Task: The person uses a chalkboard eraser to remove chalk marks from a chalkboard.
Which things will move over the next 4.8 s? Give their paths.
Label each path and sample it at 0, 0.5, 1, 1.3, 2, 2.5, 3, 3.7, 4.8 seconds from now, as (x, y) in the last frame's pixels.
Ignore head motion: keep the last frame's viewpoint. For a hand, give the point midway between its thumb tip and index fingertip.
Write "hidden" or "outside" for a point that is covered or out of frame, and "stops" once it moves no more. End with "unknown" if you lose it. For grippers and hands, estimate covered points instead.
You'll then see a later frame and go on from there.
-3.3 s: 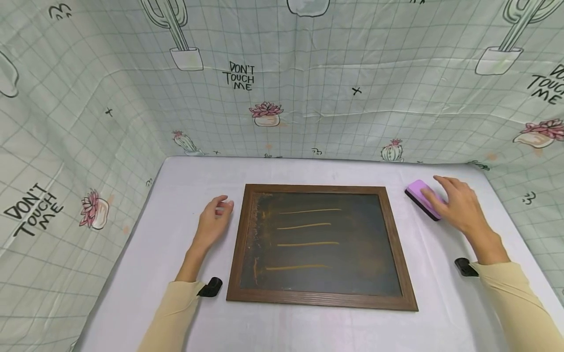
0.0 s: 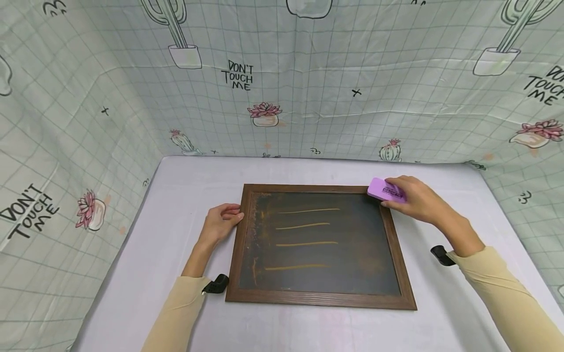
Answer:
purple chalkboard eraser: (389, 193) (378, 198) (365, 204) (361, 207) (357, 207) (349, 207) (342, 207) (331, 207) (313, 207)
right hand: (385, 193) (374, 198) (361, 205) (357, 207) (352, 207) (344, 207) (338, 208) (328, 207) (311, 208)

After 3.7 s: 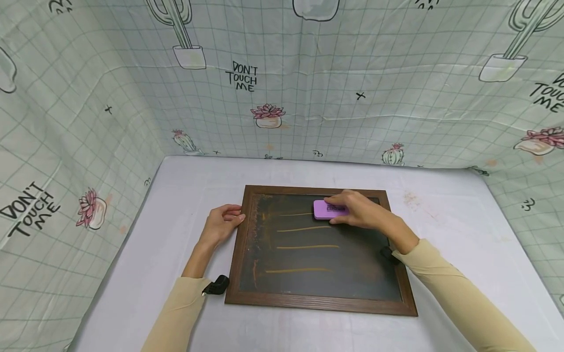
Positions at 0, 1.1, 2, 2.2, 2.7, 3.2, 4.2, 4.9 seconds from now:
purple chalkboard eraser: (333, 210) (315, 210) (299, 212) (293, 212) (294, 212) (306, 210) (332, 210) (347, 210)
right hand: (330, 210) (313, 211) (296, 212) (290, 213) (292, 211) (304, 211) (328, 210) (344, 211)

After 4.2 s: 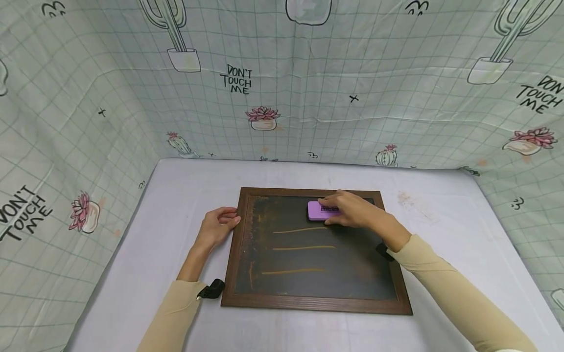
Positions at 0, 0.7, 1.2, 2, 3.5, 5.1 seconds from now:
purple chalkboard eraser: (327, 211) (342, 211) (349, 214) (352, 225) (337, 226) (304, 229)
right hand: (323, 211) (339, 212) (345, 214) (347, 225) (333, 227) (301, 229)

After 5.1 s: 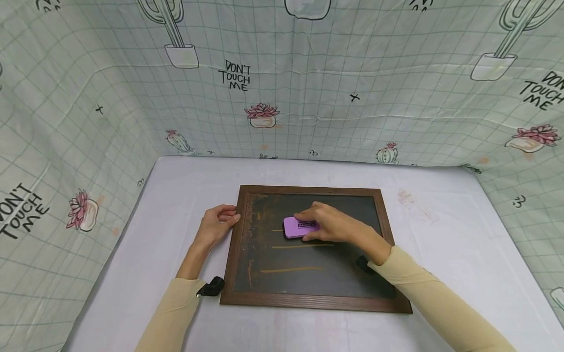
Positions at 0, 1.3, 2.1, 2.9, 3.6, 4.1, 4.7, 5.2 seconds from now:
purple chalkboard eraser: (304, 227) (285, 229) (304, 226) (327, 225) (340, 224) (352, 231) (359, 242) (358, 244)
right hand: (301, 227) (283, 229) (302, 226) (324, 225) (335, 225) (347, 231) (354, 241) (354, 244)

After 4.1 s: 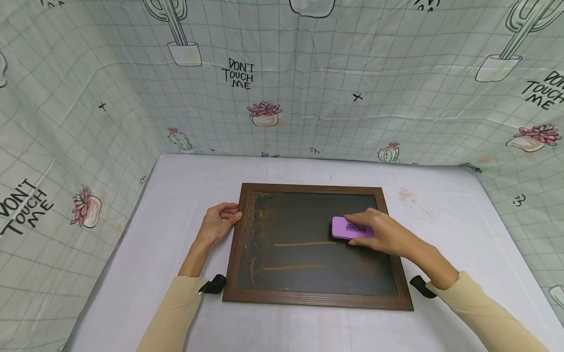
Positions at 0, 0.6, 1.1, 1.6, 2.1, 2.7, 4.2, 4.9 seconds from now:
purple chalkboard eraser: (353, 230) (360, 240) (359, 242) (354, 242) (346, 242) (338, 241) (309, 241) (289, 243)
right hand: (349, 229) (356, 240) (355, 243) (351, 244) (343, 243) (334, 242) (306, 241) (286, 245)

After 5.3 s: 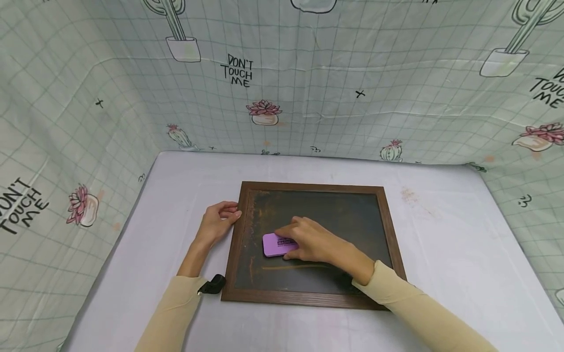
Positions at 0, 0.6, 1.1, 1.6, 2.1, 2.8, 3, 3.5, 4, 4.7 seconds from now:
purple chalkboard eraser: (284, 243) (297, 242) (312, 242) (329, 243) (335, 243) (351, 254) (354, 260) (353, 264) (346, 264) (334, 263)
right hand: (282, 245) (295, 244) (310, 243) (326, 244) (332, 244) (347, 255) (350, 260) (350, 266) (343, 265) (330, 264)

